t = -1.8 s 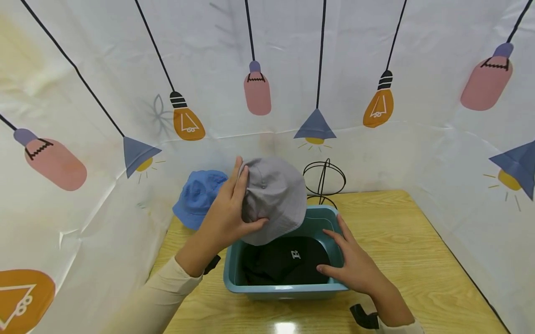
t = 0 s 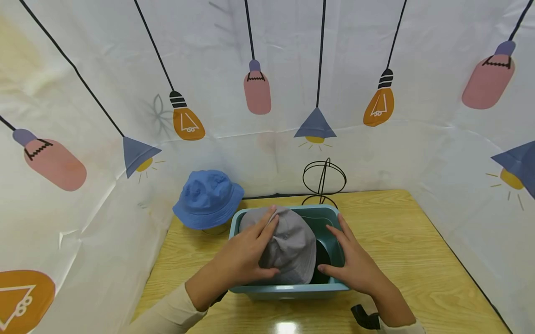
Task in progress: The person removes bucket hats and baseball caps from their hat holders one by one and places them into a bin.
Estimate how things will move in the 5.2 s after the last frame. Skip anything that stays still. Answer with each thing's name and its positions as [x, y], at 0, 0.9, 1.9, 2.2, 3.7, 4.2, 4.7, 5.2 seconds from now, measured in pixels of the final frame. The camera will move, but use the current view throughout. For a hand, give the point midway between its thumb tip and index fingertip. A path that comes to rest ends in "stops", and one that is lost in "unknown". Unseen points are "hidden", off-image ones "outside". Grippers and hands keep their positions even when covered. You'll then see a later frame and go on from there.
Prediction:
gray bucket hat: [286, 245] [290, 251] [298, 256] [299, 258] [303, 262] [305, 264] [301, 263] [282, 258]
left hand: [280, 247] [282, 252] [299, 252] [302, 259] [312, 266] [313, 269] [312, 266] [313, 254]

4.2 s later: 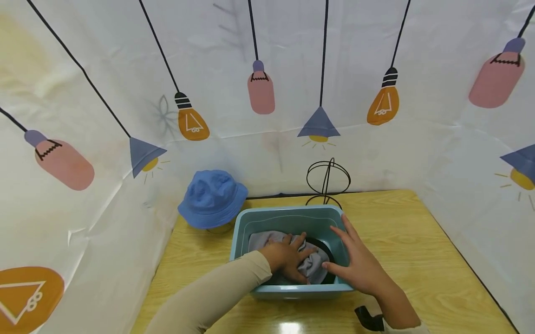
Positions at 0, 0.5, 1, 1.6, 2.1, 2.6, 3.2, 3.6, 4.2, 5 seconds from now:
gray bucket hat: [308, 263] [305, 262] [286, 258] stops
left hand: [317, 270] [316, 266] [317, 254] [303, 232] [289, 216] [268, 193] [244, 179] [228, 176] [216, 177] [216, 183]

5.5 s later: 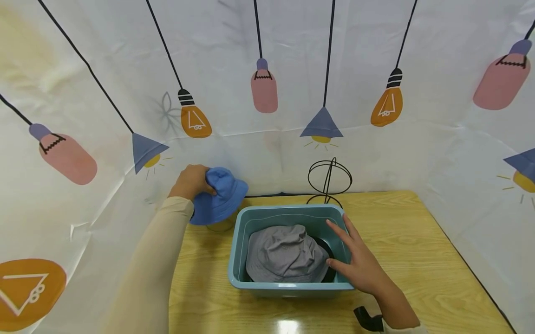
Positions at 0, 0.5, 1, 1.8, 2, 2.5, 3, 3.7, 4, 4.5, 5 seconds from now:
blue bucket hat: [219, 197] [218, 195] [216, 184] [232, 184] [235, 190] hidden [264, 211] [282, 228] [285, 234] [291, 240] [297, 248]
left hand: [211, 187] [207, 186] [206, 168] [219, 162] [224, 164] [240, 172] [252, 186] [274, 208] [283, 219] [288, 228] [292, 238]

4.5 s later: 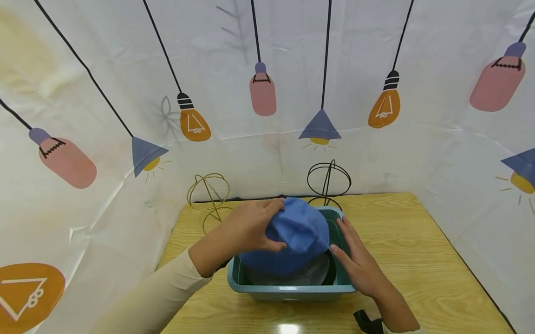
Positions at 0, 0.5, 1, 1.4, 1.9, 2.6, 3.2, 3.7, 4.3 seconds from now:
blue bucket hat: [289, 238] [295, 246] [292, 253] [293, 254] [295, 254] [298, 256] [301, 259] stops
left hand: [287, 229] [291, 238] [290, 241] [292, 246] [305, 252] [310, 264] [311, 267] stops

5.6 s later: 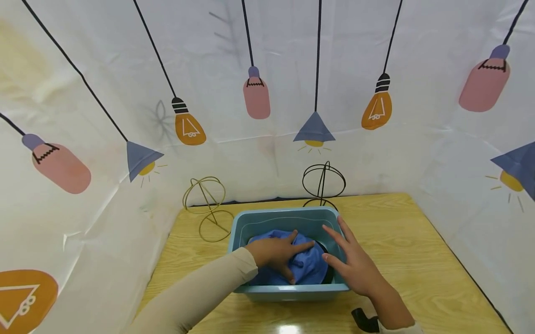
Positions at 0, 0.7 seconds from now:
left hand: [309, 267] [298, 266]

